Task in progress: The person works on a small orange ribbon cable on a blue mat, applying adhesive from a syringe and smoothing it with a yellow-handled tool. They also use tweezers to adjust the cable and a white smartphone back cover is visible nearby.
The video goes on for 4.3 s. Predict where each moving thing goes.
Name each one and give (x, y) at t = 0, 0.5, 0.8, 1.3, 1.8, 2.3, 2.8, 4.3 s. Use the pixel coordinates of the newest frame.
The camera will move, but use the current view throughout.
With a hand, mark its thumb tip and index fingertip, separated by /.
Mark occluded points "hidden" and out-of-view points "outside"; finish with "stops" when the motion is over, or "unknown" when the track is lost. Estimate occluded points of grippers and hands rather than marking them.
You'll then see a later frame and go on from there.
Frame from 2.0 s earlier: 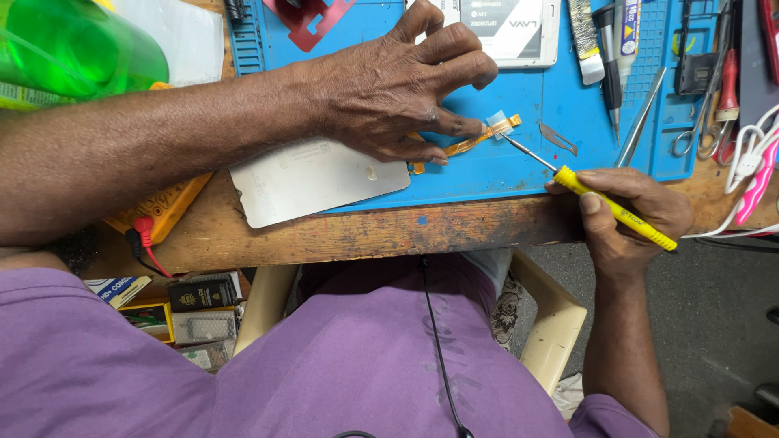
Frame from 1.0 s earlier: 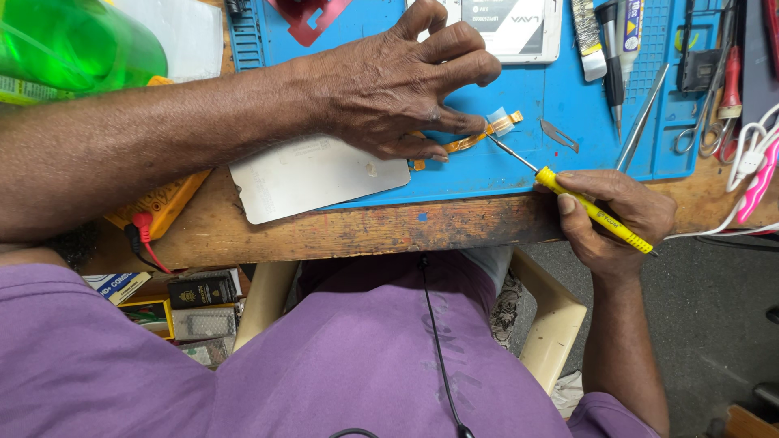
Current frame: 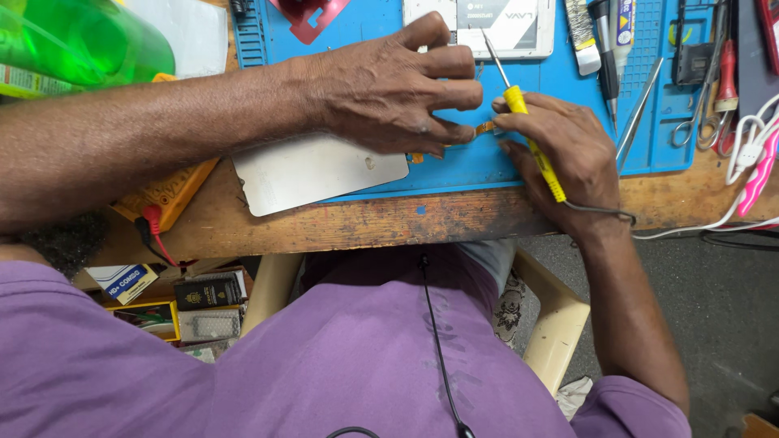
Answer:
yellow-handled screwdriver: (526, 125) (526, 144) (521, 172) (521, 192) (523, 193) (523, 192) (524, 192) (525, 165)
orange ribbon cable: (480, 130) (469, 145) (470, 153) (480, 162) (486, 164) (490, 164) (486, 163) (474, 161)
silver display panel: (320, 172) (287, 142) (296, 133) (302, 195) stops
left hand: (424, 161)/(460, 134) (431, 169)/(461, 145) (421, 177)/(458, 152) (427, 179)/(465, 160) (424, 174)/(464, 162) (428, 175)/(474, 163) (431, 173)/(469, 160) (424, 171)/(458, 159)
right hand: (506, 144)/(503, 118) (506, 151)/(505, 142) (506, 184)/(503, 172) (511, 204)/(503, 195) (509, 206)/(505, 195) (507, 206)/(506, 195) (508, 206)/(506, 195) (499, 178)/(502, 164)

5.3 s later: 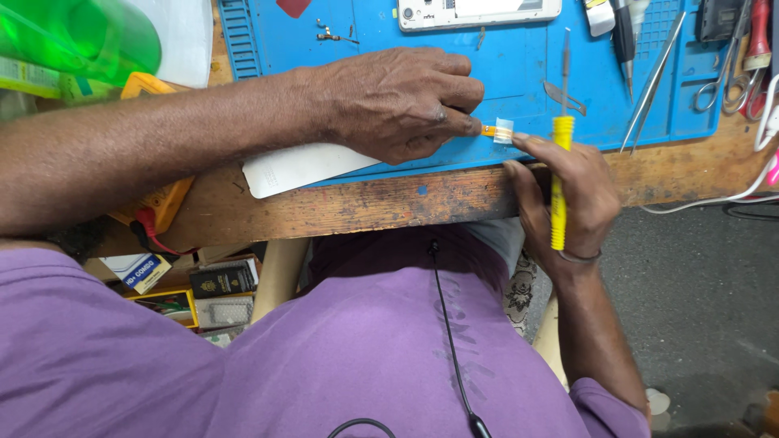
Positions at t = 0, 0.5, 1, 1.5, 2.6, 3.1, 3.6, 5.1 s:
yellow-handled screwdriver: (562, 144) (546, 122) (553, 137) (555, 143) (557, 142) (620, 208) (581, 200) (579, 197)
silver display panel: (310, 167) (317, 170) (327, 156) stops
left hand: (449, 142)/(469, 130) (456, 142)/(478, 123) (459, 148)/(477, 131) (462, 151)/(482, 128) (468, 138)/(483, 127) (469, 130)/(486, 126) (465, 134)/(478, 127) (465, 136)/(477, 129)
right hand: (512, 159)/(536, 145) (527, 133)/(521, 116) (535, 156)/(529, 136) (539, 159)/(533, 143) (538, 157)/(533, 140) (610, 210)/(609, 176) (558, 181)/(566, 171) (558, 178)/(564, 168)

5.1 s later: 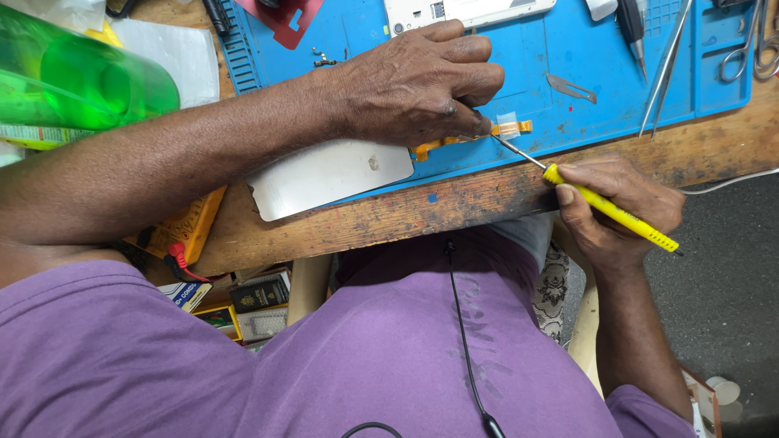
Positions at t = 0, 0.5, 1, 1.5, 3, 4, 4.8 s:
yellow-handled screwdriver: (587, 195) (586, 194) (586, 193) (609, 185) (566, 208) (522, 120) (561, 87)
left hand: (463, 143)/(475, 135) (461, 144)/(475, 135) (463, 142)/(475, 134) (464, 144)/(459, 129) (453, 153)/(469, 136) (447, 156)/(464, 145) (442, 157)/(460, 148)
right hand: (563, 177)/(568, 166) (561, 176)/(568, 165) (563, 176)/(571, 165) (596, 180)/(598, 162) (538, 183)/(548, 173) (493, 125)/(493, 110) (528, 78)/(542, 64)

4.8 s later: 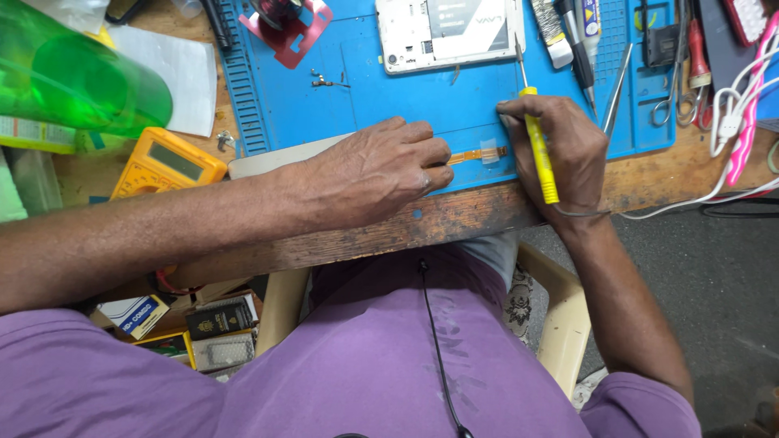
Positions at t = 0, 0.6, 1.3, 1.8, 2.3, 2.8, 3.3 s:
yellow-handled screwdriver: (534, 127) (537, 139) (554, 155) (607, 145) (602, 138) (608, 139) (609, 139)
orange ribbon cable: (465, 157) (467, 159) (468, 158) (446, 166) (436, 163) (428, 157) (428, 157)
silver display panel: (292, 157) (292, 157) (292, 157) (316, 209) (314, 198) stops
left hand: (426, 183)/(443, 175) (418, 186)/(446, 177) (423, 181)/(449, 169) (484, 128)/(479, 122) (487, 114)/(486, 103) (480, 111)/(476, 108) (485, 109)/(476, 105)
right hand: (505, 116)/(519, 105) (516, 135)/(520, 117) (531, 148)/(533, 132) (565, 138)/(594, 128) (563, 132)/(590, 119) stops

